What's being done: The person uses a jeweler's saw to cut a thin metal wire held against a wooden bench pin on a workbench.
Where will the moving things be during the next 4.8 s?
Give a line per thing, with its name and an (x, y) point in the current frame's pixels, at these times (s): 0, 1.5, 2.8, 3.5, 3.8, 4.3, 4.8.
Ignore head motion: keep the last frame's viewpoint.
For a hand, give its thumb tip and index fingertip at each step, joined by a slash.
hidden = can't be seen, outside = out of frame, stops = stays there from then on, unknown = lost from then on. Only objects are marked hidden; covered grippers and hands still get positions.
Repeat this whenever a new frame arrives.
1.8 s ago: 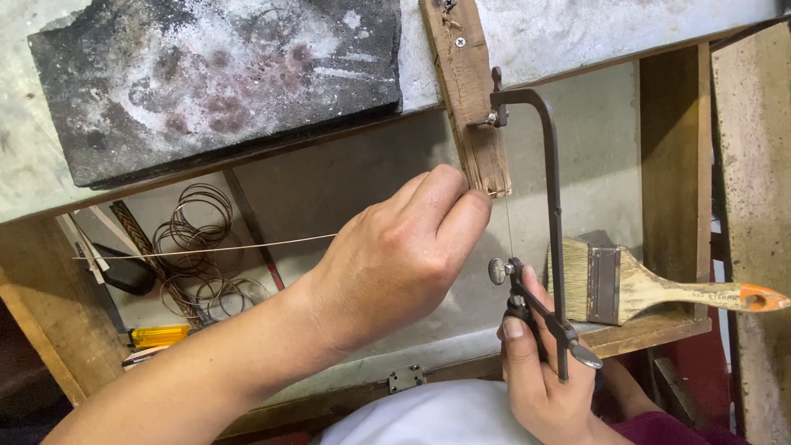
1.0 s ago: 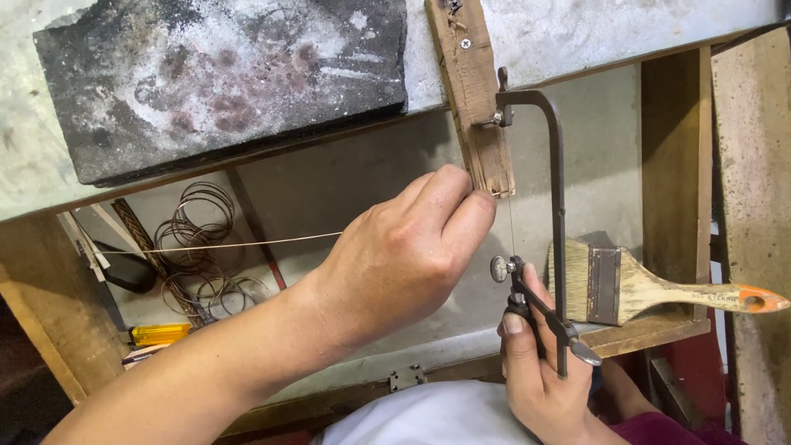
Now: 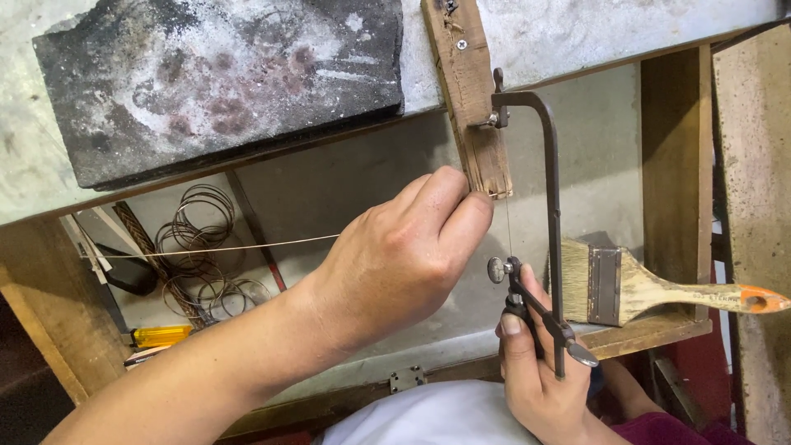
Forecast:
jeweler's saw with dark metal frame: (555, 224) (548, 187) (608, 209) (575, 222) (561, 221) (551, 220) (550, 218)
long thin metal wire: (292, 241) (263, 248) (280, 250) stops
left hand: (448, 209)/(455, 226) (465, 219)/(498, 190) (458, 198)/(439, 224) (408, 212)/(436, 228) (402, 214)/(438, 229) (409, 216)/(439, 226) (414, 216)/(441, 227)
right hand: (515, 323)/(524, 274) (517, 298)/(530, 242) (538, 323)/(556, 266) (526, 328)/(538, 273) (520, 327)/(534, 275) (519, 324)/(535, 272) (515, 320)/(533, 272)

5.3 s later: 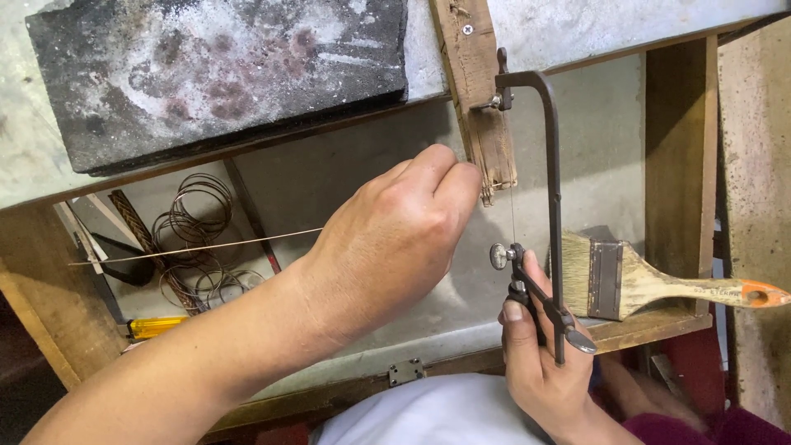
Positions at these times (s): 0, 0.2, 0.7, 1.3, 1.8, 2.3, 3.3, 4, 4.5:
jeweler's saw with dark metal frame: (555, 208) (547, 183) (549, 204) (552, 175) (557, 205) (561, 220) (629, 216) (563, 224) (512, 212)
left hand: (414, 204)/(442, 215) (413, 203)/(438, 217) (414, 206)/(446, 210) (435, 194)/(524, 167) (444, 196)/(513, 173) (454, 198)/(445, 208) (445, 202)/(456, 217) (455, 197)/(459, 220) (480, 192)/(467, 215)
right hand: (515, 311)/(532, 263) (516, 295)/(531, 242) (518, 309)/(532, 255) (520, 286)/(534, 229) (521, 308)/(532, 251) (521, 325)/(532, 267) (547, 328)/(567, 274) (524, 324)/(540, 273) (517, 316)/(533, 275)

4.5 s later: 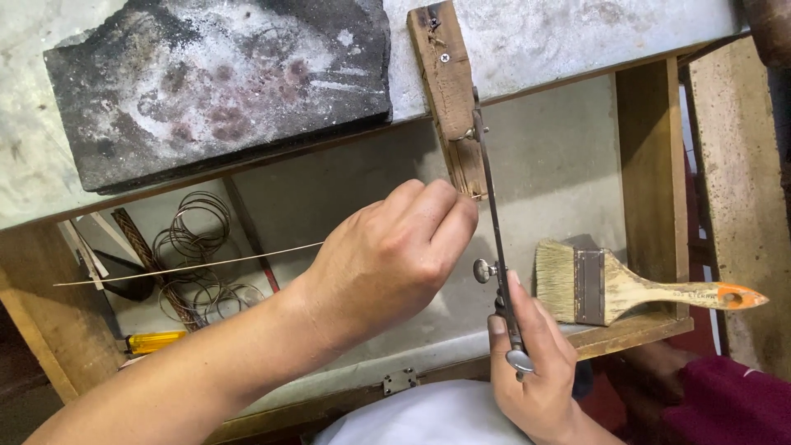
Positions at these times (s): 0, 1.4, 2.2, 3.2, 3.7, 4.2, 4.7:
jeweler's saw with dark metal frame: (494, 222) (510, 223) (524, 220) (533, 236) (522, 207) (528, 188) (534, 213)
left hand: (458, 203)/(446, 225) (451, 202)/(444, 228) (447, 201)/(443, 232) (427, 206)/(436, 244) (438, 212)/(470, 208) (438, 215)/(484, 188) (412, 207)/(425, 230)
right hand: (502, 322)/(515, 282) (504, 315)/(513, 272) (505, 314)/(515, 261) (508, 330)/(517, 279) (503, 303)/(512, 252) (505, 291)/(512, 238) (509, 315)/(516, 262)

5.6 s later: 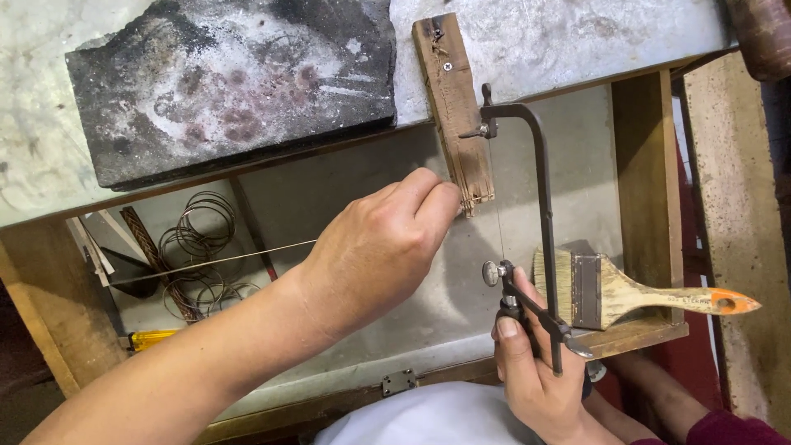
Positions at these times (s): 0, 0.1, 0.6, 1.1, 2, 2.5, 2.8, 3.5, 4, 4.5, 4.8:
jeweler's saw with dark metal frame: (546, 230) (546, 229) (545, 229) (534, 230) (529, 231) (529, 231) (529, 231) (528, 228) (525, 228) (525, 228) (524, 214)
left hand: (407, 210)/(426, 227) (404, 210)/(424, 227) (411, 213)/(427, 228) (415, 210)/(430, 225) (403, 216)/(428, 228) (410, 214)/(433, 226) (410, 218)/(432, 227) (402, 212)/(428, 224) (405, 208)/(470, 196) (419, 208)/(485, 193) (445, 218)/(488, 195)
right hand: (511, 327)/(519, 276) (511, 325)/(517, 275) (508, 324)/(521, 273) (504, 323)/(514, 273) (501, 321)/(511, 271) (499, 321)/(513, 273) (499, 320)/(515, 271) (498, 315)/(511, 270) (496, 315)/(512, 269) (497, 316)/(511, 268) (499, 305)/(509, 254)

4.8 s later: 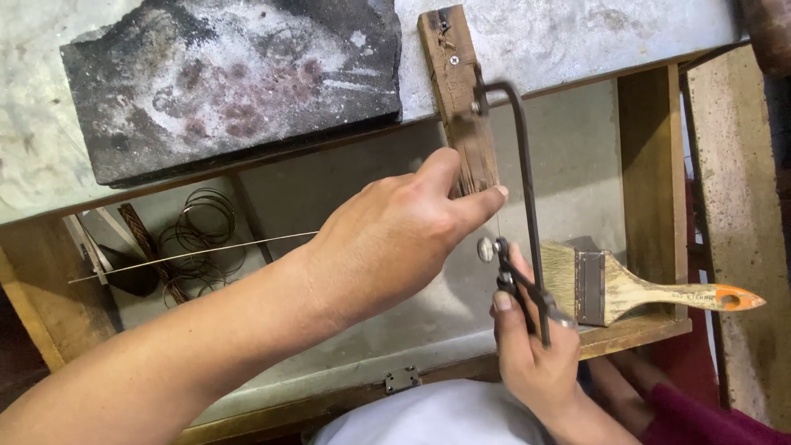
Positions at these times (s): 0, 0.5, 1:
jeweler's saw with dark metal frame: (530, 210) (533, 222) (523, 177)
right hand: (505, 302)/(515, 251) (504, 315)/(516, 261) (503, 279)/(514, 228)

